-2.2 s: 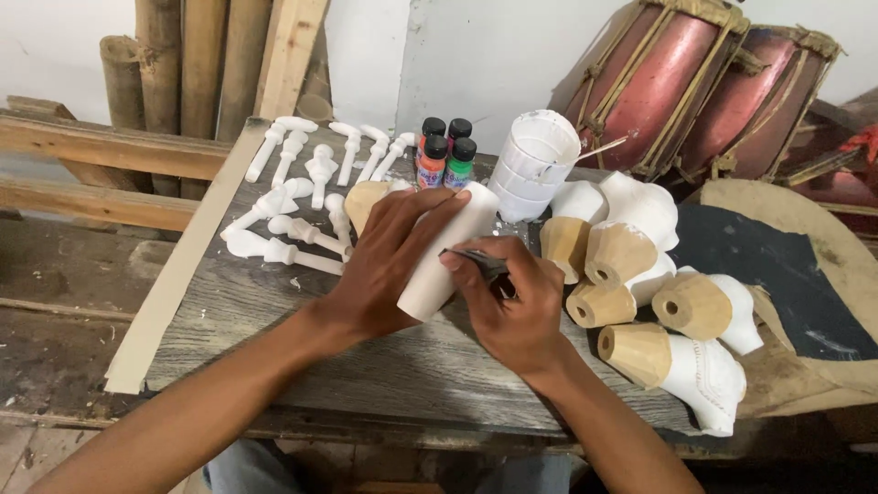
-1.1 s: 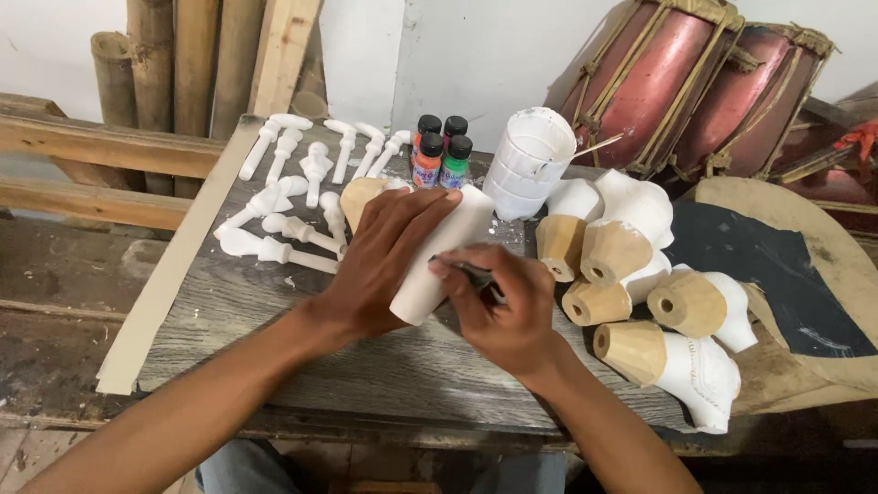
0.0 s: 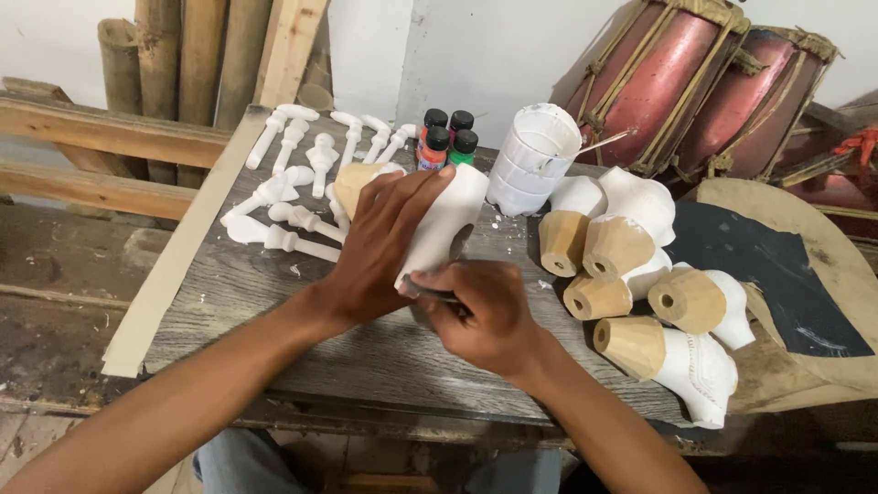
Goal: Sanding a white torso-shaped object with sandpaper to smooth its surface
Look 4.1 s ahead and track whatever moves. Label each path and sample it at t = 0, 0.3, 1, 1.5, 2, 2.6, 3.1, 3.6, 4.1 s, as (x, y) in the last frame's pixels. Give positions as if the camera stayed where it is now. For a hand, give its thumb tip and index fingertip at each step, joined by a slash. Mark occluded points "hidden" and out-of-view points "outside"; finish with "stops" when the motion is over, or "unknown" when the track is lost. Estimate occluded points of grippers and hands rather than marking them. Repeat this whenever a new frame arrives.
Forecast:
white wooden puppet torso: (434, 229) (433, 226) (427, 220) (432, 237) (434, 233) (433, 235) (440, 247) (434, 234) (413, 205)
small gray sandpaper piece: (434, 294) (443, 275) (432, 290) (492, 236) (484, 247) (465, 259) (512, 231) (483, 245) (488, 231)
left hand: (458, 256)/(448, 169) (458, 261)/(444, 173) (464, 259)/(456, 174) (459, 255)/(474, 195) (454, 254)/(465, 189) (455, 255)/(463, 187) (463, 282)/(470, 198) (459, 258)/(467, 180) (455, 247)/(426, 150)
right hand: (406, 285)/(414, 281) (417, 271)/(425, 273) (409, 282)/(413, 280) (470, 221)/(486, 231) (465, 236)/(482, 244) (445, 253)/(454, 256) (486, 220)/(493, 230) (455, 235)/(470, 241) (469, 220)/(474, 232)

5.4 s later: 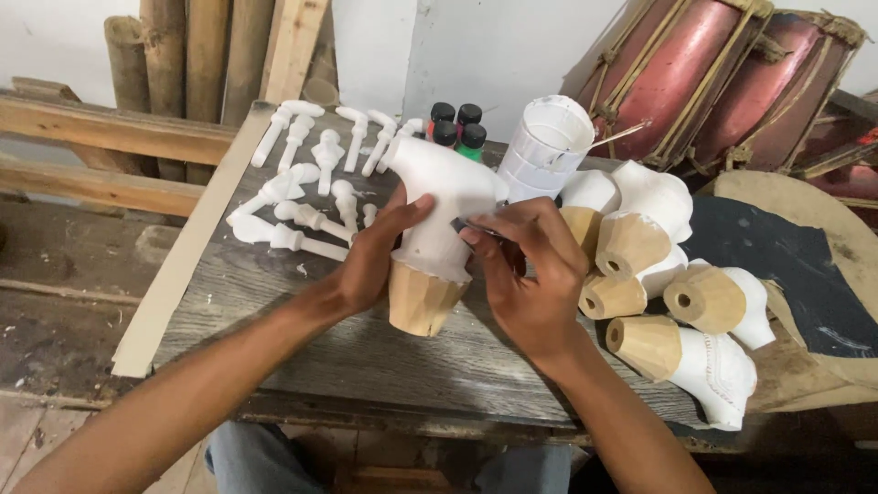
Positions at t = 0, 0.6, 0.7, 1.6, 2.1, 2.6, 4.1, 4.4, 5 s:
small gray sandpaper piece: (477, 231) (499, 228) (501, 228) (516, 228) (495, 238) (508, 230) (496, 220) (483, 232) (487, 233)
left hand: (442, 194)/(438, 156) (455, 216)/(455, 170) (456, 217)/(452, 183) (436, 214)/(450, 182) (437, 212)/(450, 182) (432, 210)/(444, 180) (419, 162)/(467, 186) (408, 180)/(446, 193) (472, 238)/(446, 192)
right hand: (471, 219)/(477, 219) (487, 217)/(485, 241) (496, 217)/(489, 244) (510, 210)/(507, 250) (476, 226)/(486, 259) (501, 217)/(501, 250) (484, 219)/(500, 242) (470, 226)/(494, 231) (478, 229)/(492, 231)

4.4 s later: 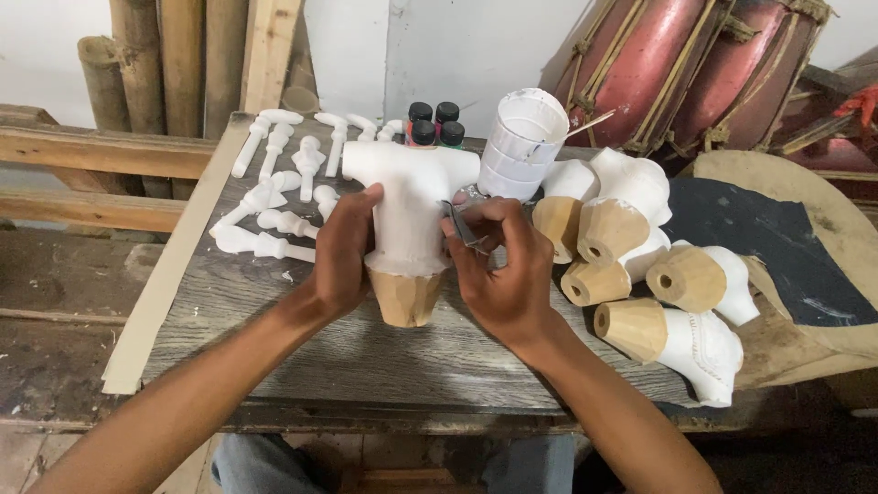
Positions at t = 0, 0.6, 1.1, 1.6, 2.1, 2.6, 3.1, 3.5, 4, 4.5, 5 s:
white wooden puppet torso: (407, 226) (418, 215) (410, 210) (412, 210) (411, 209) (428, 202) (436, 206) (427, 206) (421, 201) (411, 194) (412, 193)
small gray sandpaper piece: (461, 226) (466, 227) (463, 234) (469, 232) (470, 224) (483, 212) (490, 214) (484, 215) (468, 221) (451, 208) (438, 204)
left hand: (384, 179)/(425, 190) (450, 233)/(424, 189) (447, 212)/(407, 162) (445, 224)/(410, 157) (455, 221)/(407, 150) (456, 240)/(419, 139) (467, 251)/(409, 134) (454, 253)/(393, 157) (454, 242)/(399, 147) (445, 232)/(385, 141) (440, 230)/(384, 141)
right hand: (448, 221)/(472, 224) (456, 224)/(470, 225) (450, 222)/(462, 226) (456, 221)/(467, 225) (457, 217)/(465, 221) (478, 209)/(479, 208) (477, 203)/(487, 211) (476, 206)/(473, 204) (483, 208)/(465, 214) (464, 218)/(446, 212) (436, 217)/(437, 226)

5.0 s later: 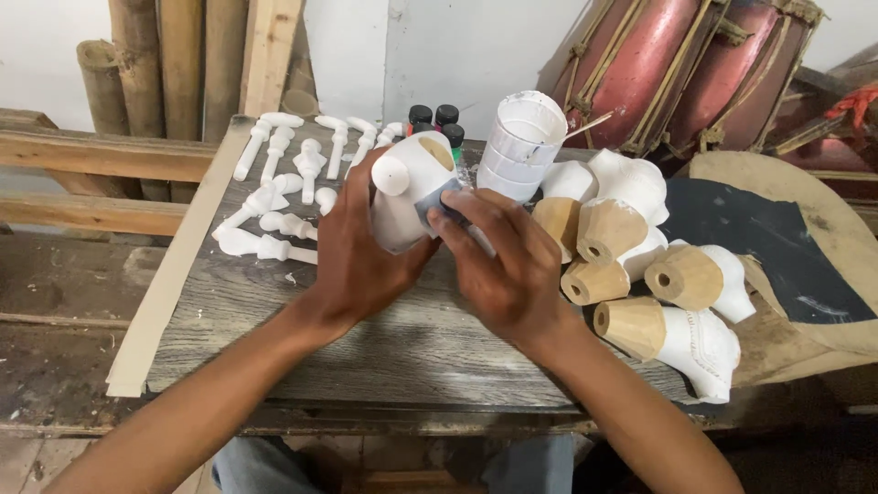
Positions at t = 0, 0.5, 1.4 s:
small gray sandpaper piece: (439, 203) (404, 224) (435, 199)
right hand: (437, 217)/(438, 225) (412, 244)/(407, 247) (431, 214)/(432, 220)

